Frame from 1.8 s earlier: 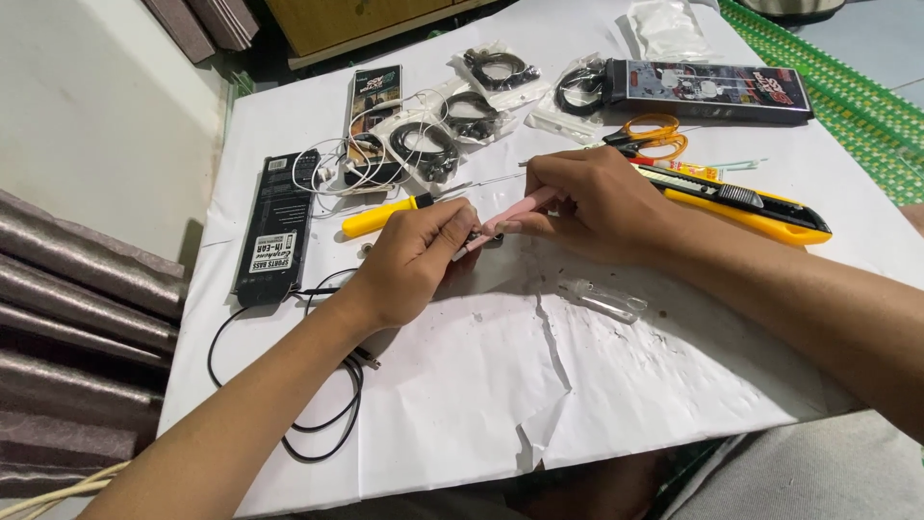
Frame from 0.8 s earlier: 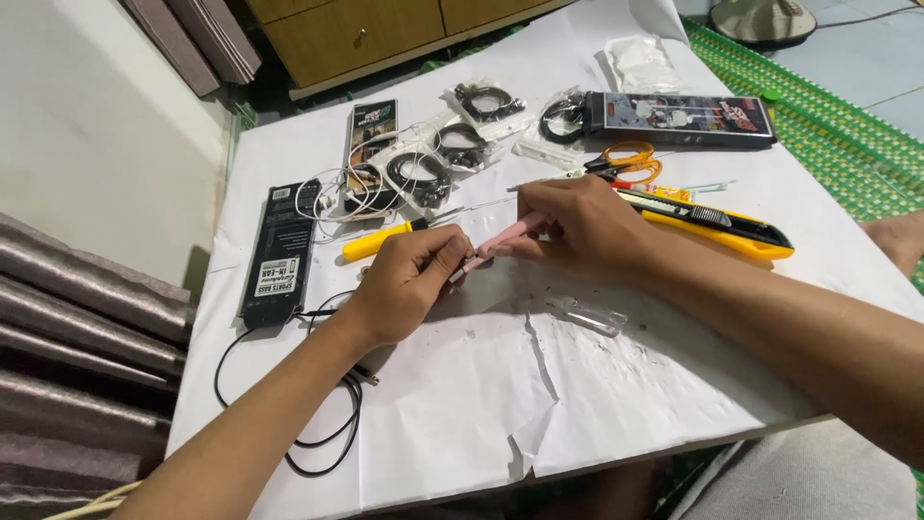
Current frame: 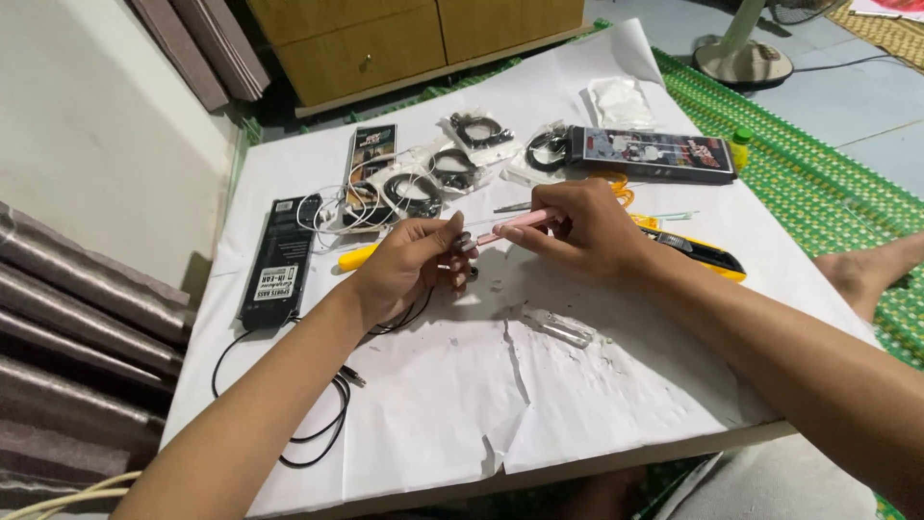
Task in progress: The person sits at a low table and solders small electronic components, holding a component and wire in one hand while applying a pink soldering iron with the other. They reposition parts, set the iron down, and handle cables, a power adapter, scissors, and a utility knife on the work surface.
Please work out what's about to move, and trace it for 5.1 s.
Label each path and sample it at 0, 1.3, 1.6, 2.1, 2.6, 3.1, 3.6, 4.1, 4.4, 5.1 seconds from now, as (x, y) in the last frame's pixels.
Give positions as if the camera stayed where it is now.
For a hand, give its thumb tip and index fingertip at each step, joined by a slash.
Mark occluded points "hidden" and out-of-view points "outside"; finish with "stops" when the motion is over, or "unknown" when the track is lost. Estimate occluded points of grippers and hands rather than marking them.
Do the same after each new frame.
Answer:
pink pen-shaped tool: (520, 221) (505, 238) (504, 237) (506, 243) (504, 240) (509, 246) stops
black wired earphones: (463, 241) (466, 258) (467, 259) (469, 255) (470, 257) (472, 260) stops
left hand: (463, 211)/(465, 253) (477, 226)/(467, 264) (477, 232)/(469, 268) (471, 228)/(469, 266) (474, 233)/(472, 270) (477, 239)/(475, 277) (477, 238)/(483, 278) (479, 243)/(488, 279) (479, 246)/(481, 285) (482, 247)/(477, 287)
right hand: (506, 239)/(539, 240) (491, 246)/(527, 256) (492, 245)/(527, 255) (493, 257)/(527, 253) (493, 256)/(521, 243) (495, 265)/(545, 261) (493, 264)/(540, 258) stops

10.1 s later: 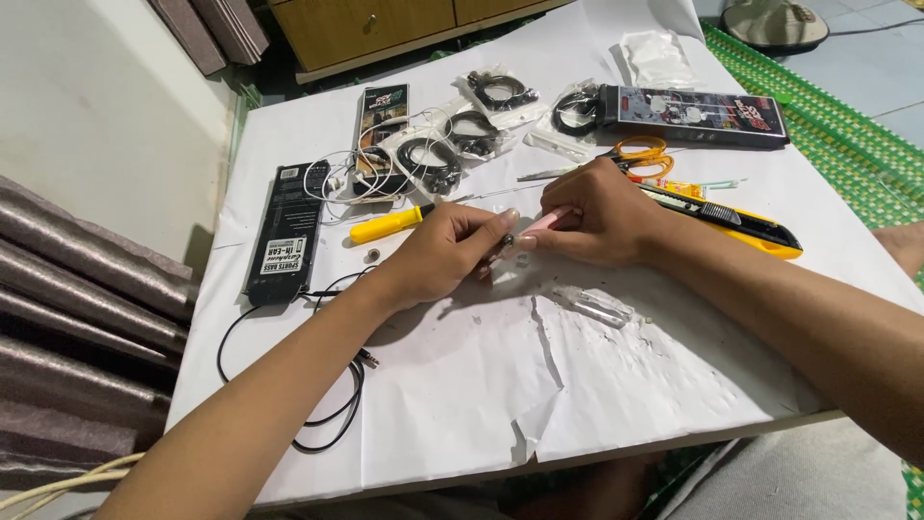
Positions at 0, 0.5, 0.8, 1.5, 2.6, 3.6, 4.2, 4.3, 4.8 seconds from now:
left hand: (512, 216)/(499, 268) (506, 212)/(498, 264) (506, 208)/(502, 260) (507, 210)/(495, 264) (504, 212)/(502, 259) stops
right hand: (525, 239)/(554, 242) (524, 232)/(548, 232) (520, 233)/(551, 233) (521, 240)/(560, 224) (524, 231)/(551, 215) (523, 239)/(569, 230) (523, 232)/(555, 225) (523, 232)/(555, 225) (520, 235)/(563, 229)

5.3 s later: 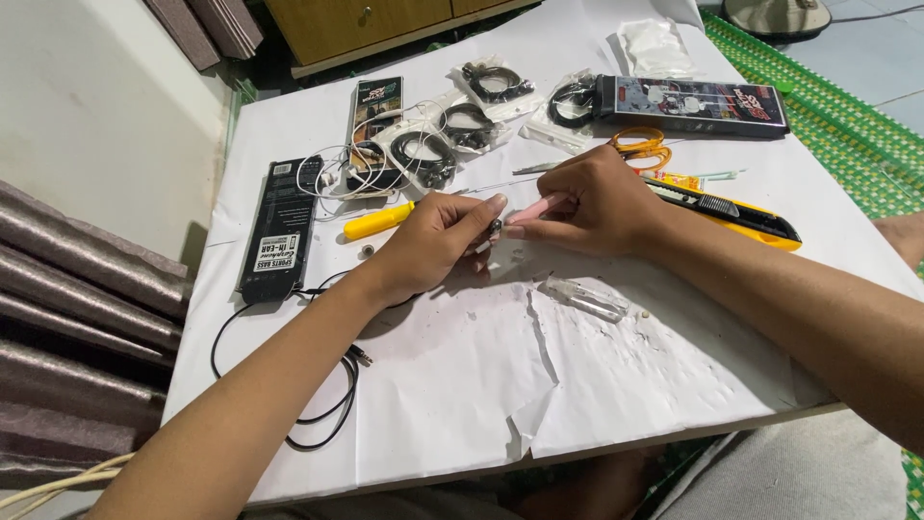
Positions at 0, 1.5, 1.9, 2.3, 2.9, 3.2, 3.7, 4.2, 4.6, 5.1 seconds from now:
pink pen-shaped tool: (531, 209) (532, 210) (529, 212) (529, 211) (530, 204) (532, 202) (538, 193) (549, 192) stops
black wired earphones: (495, 225) (496, 228) (493, 223) (494, 226) (489, 218) (487, 217) (482, 207) stops
left hand: (499, 199)/(492, 245) (501, 204)/(501, 252) (497, 199)/(502, 245) (497, 206)/(499, 249) (493, 194)/(484, 240) (493, 191)/(487, 239) (483, 181)/(476, 235) (480, 176)/(471, 229) (481, 180)/(476, 227) (477, 177)/(481, 223)
right hand: (516, 229)/(560, 223) (518, 222)/(562, 221) (515, 227)/(565, 223) (516, 230)/(571, 223) (513, 220)/(571, 219) (515, 219)/(573, 216) (529, 207)/(589, 212) (531, 203)/(591, 213) (533, 202)/(588, 214) (536, 193)/(592, 208)

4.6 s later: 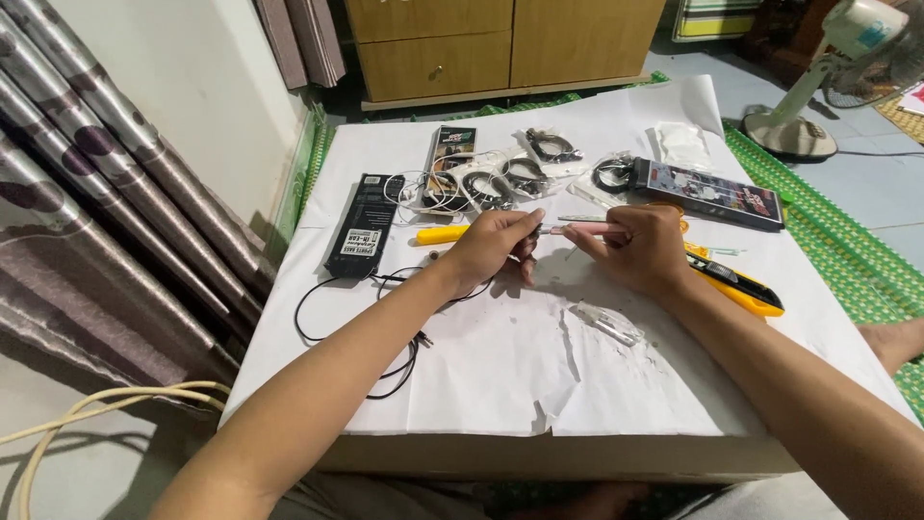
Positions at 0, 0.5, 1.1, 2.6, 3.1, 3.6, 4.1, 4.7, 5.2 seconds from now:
left hand: (541, 208)/(530, 243) (540, 205)/(536, 240) (541, 204)/(537, 241) (530, 211)/(543, 228) (531, 212)/(544, 229) (532, 216)/(542, 234) (534, 211)/(543, 232) (537, 213)/(545, 234) (542, 211)/(540, 250)

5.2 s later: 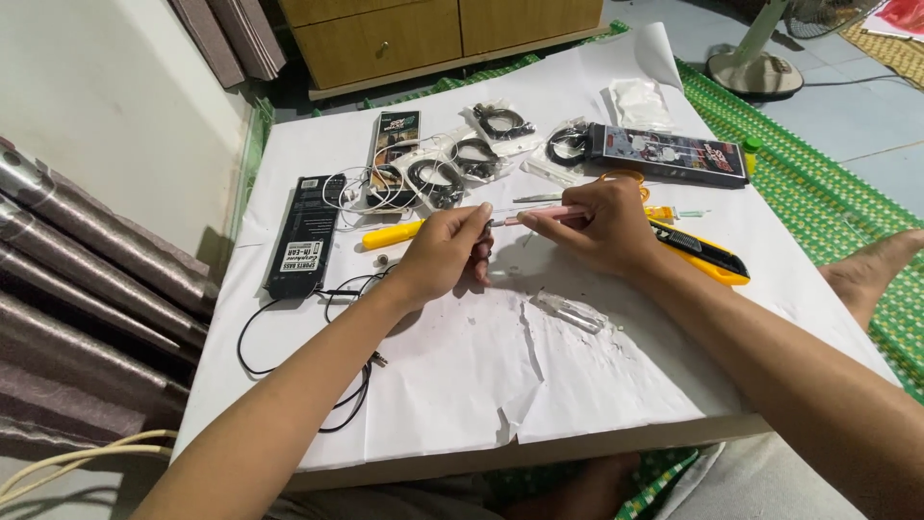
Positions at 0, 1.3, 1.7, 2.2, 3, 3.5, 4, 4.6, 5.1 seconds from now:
pink pen-shaped tool: (549, 214) (547, 207) (552, 257) stops
black wired earphones: (487, 225) (471, 211) (457, 204) (465, 227) (494, 220) (503, 224) stops
left hand: (487, 206)/(490, 247) (468, 194)/(478, 225) (459, 186)/(462, 225) (480, 224)/(454, 209) (469, 211)/(469, 213) (498, 227)/(491, 210) (505, 237)/(501, 223) (499, 225)/(506, 216) (497, 224)/(510, 209)
right hand: (531, 219)/(562, 232) (538, 206)/(562, 221) (534, 224)/(546, 212) (486, 265)/(482, 253) (523, 223)/(516, 222) (519, 230)/(511, 230) (517, 225)/(507, 225) (513, 231)/(506, 224) (514, 224)/(507, 214)

